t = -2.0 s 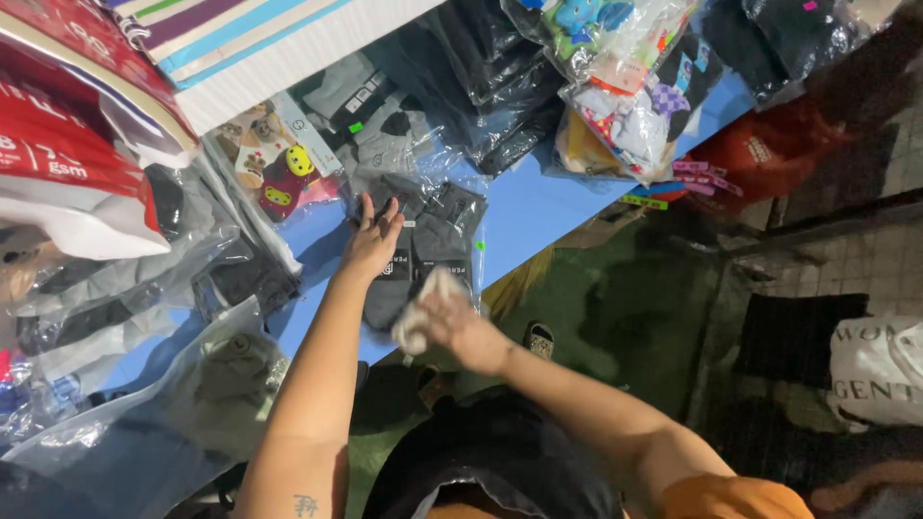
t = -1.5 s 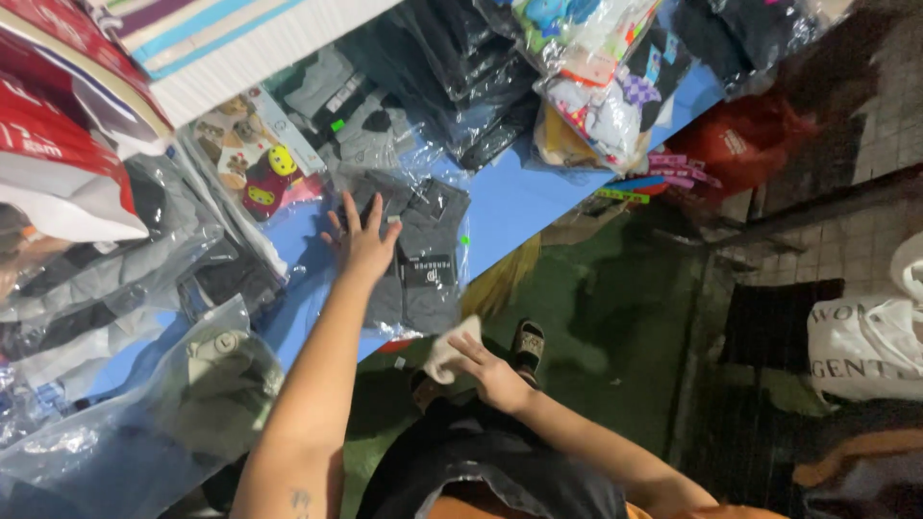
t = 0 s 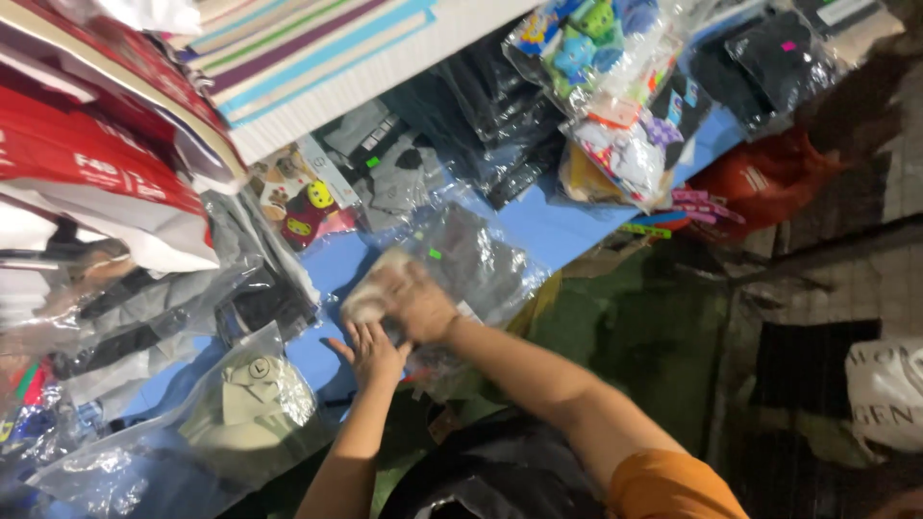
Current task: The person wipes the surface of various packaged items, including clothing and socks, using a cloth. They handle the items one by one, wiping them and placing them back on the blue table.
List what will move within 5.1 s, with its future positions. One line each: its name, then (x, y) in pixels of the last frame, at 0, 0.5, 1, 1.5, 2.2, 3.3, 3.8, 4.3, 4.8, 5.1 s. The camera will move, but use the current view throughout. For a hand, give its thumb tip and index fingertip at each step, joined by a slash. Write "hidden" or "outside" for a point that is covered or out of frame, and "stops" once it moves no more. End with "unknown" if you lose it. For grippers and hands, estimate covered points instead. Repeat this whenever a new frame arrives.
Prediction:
beige wiping cloth: (379, 285) (390, 276) (415, 287) (452, 310) (586, 285) (479, 251) (468, 190) (379, 249) (358, 236) (349, 162)
clear bag of dark gray socks: (454, 281) (456, 285) (446, 286) (442, 291) (445, 294) (462, 309) (469, 301) (469, 296) (468, 291) (464, 298)
left hand: (412, 333)/(365, 296) (417, 336)/(357, 299) (409, 332)/(355, 301) (385, 324)/(354, 301) (422, 379)/(426, 346) (439, 368)/(371, 306) (435, 369)/(365, 307) (439, 361)/(369, 299) (442, 368)/(372, 301) (429, 348)/(372, 295)
right hand: (399, 311)/(377, 292) (425, 285)/(418, 264) (441, 313)/(422, 291) (477, 330)/(461, 314) (591, 305)/(594, 268) (489, 287)/(466, 263) (474, 218)/(452, 204) (395, 261)/(372, 246) (366, 250)/(334, 230) (348, 191)/(332, 171)

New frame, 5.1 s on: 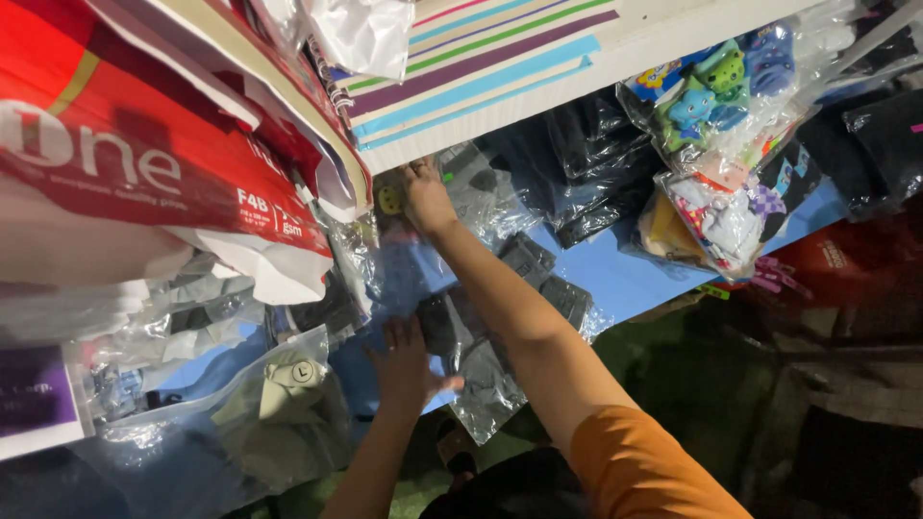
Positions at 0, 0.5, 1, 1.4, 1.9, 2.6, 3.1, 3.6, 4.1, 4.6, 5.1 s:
beige wiping cloth: (408, 180) (406, 188) (430, 188) (477, 222) (545, 257) (568, 316) (570, 402) (568, 414) (543, 450) (542, 418) (540, 383)
clear bag of dark gray socks: (498, 329) (504, 319) (493, 324) (496, 316) (498, 324) (468, 346) (484, 342) (516, 308) (465, 365) (412, 402) (389, 381)
left hand: (458, 377)/(409, 314) (394, 281)/(363, 247) (377, 252)/(360, 226) (380, 247)/(343, 192) (380, 238)/(365, 224) (475, 451)/(473, 417) (476, 422)/(475, 398) (440, 318)/(438, 312) (396, 368)/(391, 365) (378, 438)/(370, 430) (468, 310)/(449, 293)
right hand: (403, 207)/(391, 187) (404, 204)/(393, 192) (460, 193)/(456, 176) (501, 217)/(501, 196) (560, 280)/(536, 257) (558, 342)/(553, 315) (562, 430)/(544, 413) (589, 425)/(582, 410) (531, 412)/(523, 412) (484, 433)/(491, 402) (537, 394)/(548, 384)

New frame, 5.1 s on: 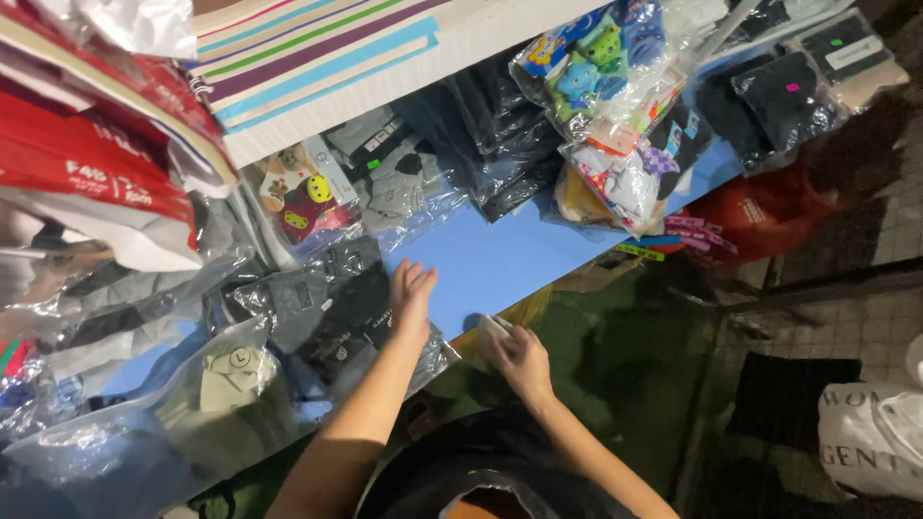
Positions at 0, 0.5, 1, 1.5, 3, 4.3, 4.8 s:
beige wiping cloth: (496, 333) (543, 369) (545, 365) (495, 301) (379, 298) (442, 331) (440, 325)
clear bag of light gray and black socks: (389, 166) (383, 134) (408, 142) (425, 320) (444, 306) (439, 292) (431, 285)
left hand: (425, 271)/(407, 258) (389, 150)/(395, 153) (397, 168)/(393, 165) (360, 338)/(359, 334) (334, 316)/(350, 306) (355, 313)/(353, 306) (353, 315)/(351, 309)
right hand: (494, 343)/(504, 334) (546, 371)/(554, 366) (552, 362)/(554, 354) (487, 340)/(496, 313) (359, 330)/(353, 299) (432, 342)/(461, 312) (428, 343)/(439, 313)

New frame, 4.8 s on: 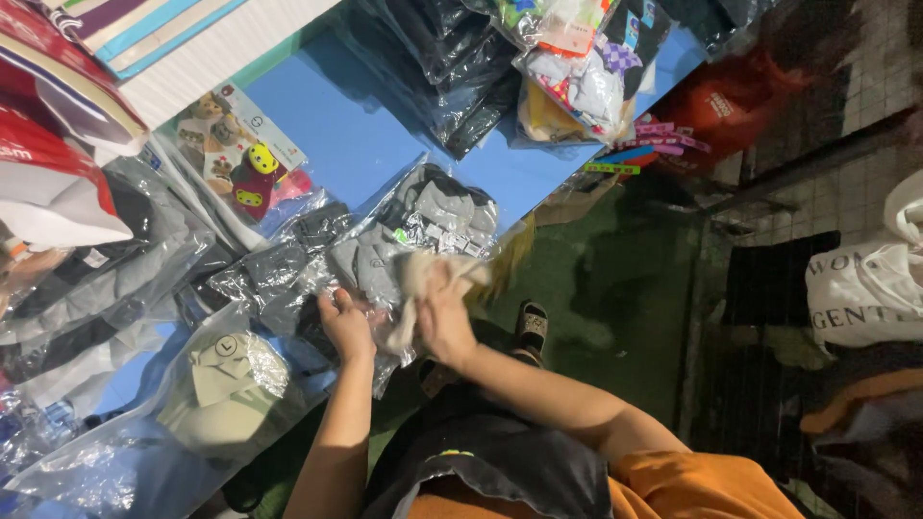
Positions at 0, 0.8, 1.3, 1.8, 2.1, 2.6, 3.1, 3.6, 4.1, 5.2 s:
beige wiping cloth: (430, 285) (351, 234) (415, 236) (341, 233) (438, 181) (442, 259) (535, 207) (573, 224) (368, 280) (489, 256)
clear bag of light gray and black socks: (414, 248) (418, 276) (423, 280) (439, 271) (414, 282) (433, 275) (416, 274) (426, 282) (438, 291) (413, 292)
left hand: (343, 293)/(340, 288) (397, 315)/(330, 272) (359, 305)/(363, 308) (346, 295)/(347, 286) (341, 292)/(349, 295) (340, 296)/(343, 294) (327, 290)/(306, 293) (354, 396)/(366, 389) (406, 364)/(362, 321) (384, 395)/(316, 365)
right hand: (421, 305)/(427, 274) (402, 208)/(377, 200) (397, 191)/(399, 160) (359, 296)/(347, 259) (460, 221)/(457, 196) (388, 314)/(376, 270) (530, 218)/(533, 195) (602, 206)/(584, 187) (358, 337)/(335, 303) (490, 281)/(483, 262)

